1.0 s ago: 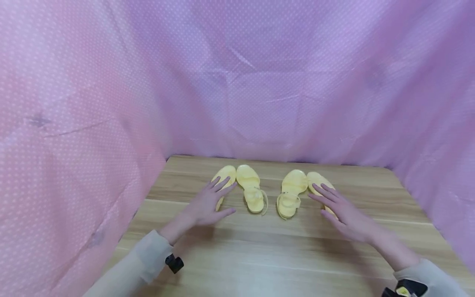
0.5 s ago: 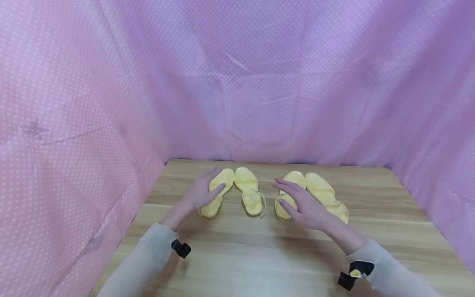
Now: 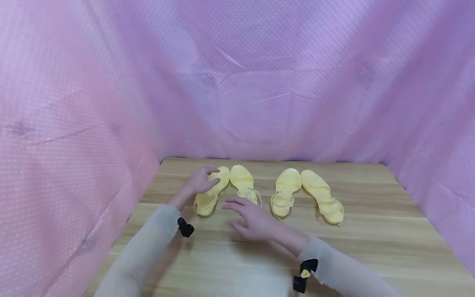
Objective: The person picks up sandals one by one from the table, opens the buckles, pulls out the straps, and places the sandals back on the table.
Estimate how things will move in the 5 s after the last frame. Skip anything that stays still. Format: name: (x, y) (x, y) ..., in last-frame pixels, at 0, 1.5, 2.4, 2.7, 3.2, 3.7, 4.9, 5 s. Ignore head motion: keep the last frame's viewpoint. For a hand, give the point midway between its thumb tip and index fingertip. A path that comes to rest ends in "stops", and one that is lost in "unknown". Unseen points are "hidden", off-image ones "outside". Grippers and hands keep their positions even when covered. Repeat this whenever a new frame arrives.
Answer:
pale yellow sandal: (212, 191) (223, 209) (252, 231) (263, 234) (261, 233) (265, 234) stops
left hand: (217, 175) (219, 198) (236, 219) (245, 224) (249, 234) (268, 249) (273, 251) (273, 252)
right hand: (225, 216) (230, 227) (279, 246) (292, 251) (264, 252) (271, 248) stops

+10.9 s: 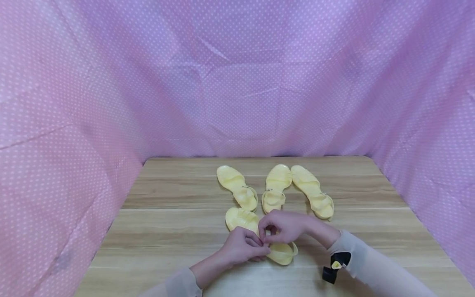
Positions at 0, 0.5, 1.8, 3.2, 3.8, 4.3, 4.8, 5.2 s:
right hand: (263, 246) (263, 246) (266, 241) (265, 236) (263, 233) stops

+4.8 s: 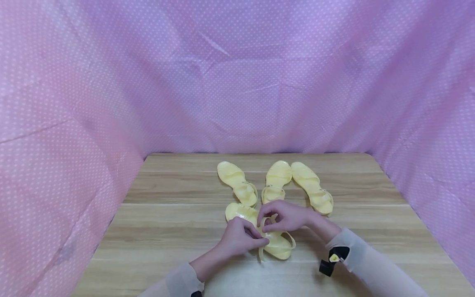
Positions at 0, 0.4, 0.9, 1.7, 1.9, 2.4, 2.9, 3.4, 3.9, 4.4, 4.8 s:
left hand: (264, 244) (264, 246) (264, 245) (263, 246) (263, 246) (264, 245) (261, 246) (261, 246) (262, 246) (260, 240) (236, 210)
right hand: (260, 230) (260, 229) (262, 231) (263, 232) (262, 231) (263, 230) (266, 236) (266, 236) (266, 238) (262, 229) (275, 248)

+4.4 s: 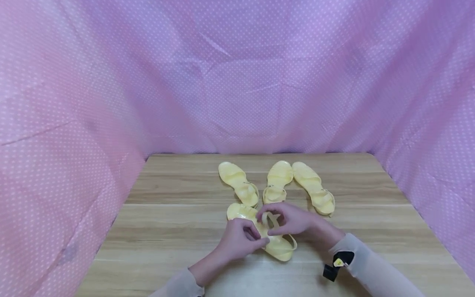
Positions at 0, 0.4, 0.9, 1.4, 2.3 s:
pale yellow sandal: (259, 232) (258, 232) (224, 213) (203, 197) (204, 207)
left hand: (261, 241) (238, 210) (212, 184) (203, 170) unknown
right hand: (264, 229) (277, 249) (230, 233) (202, 218) unknown

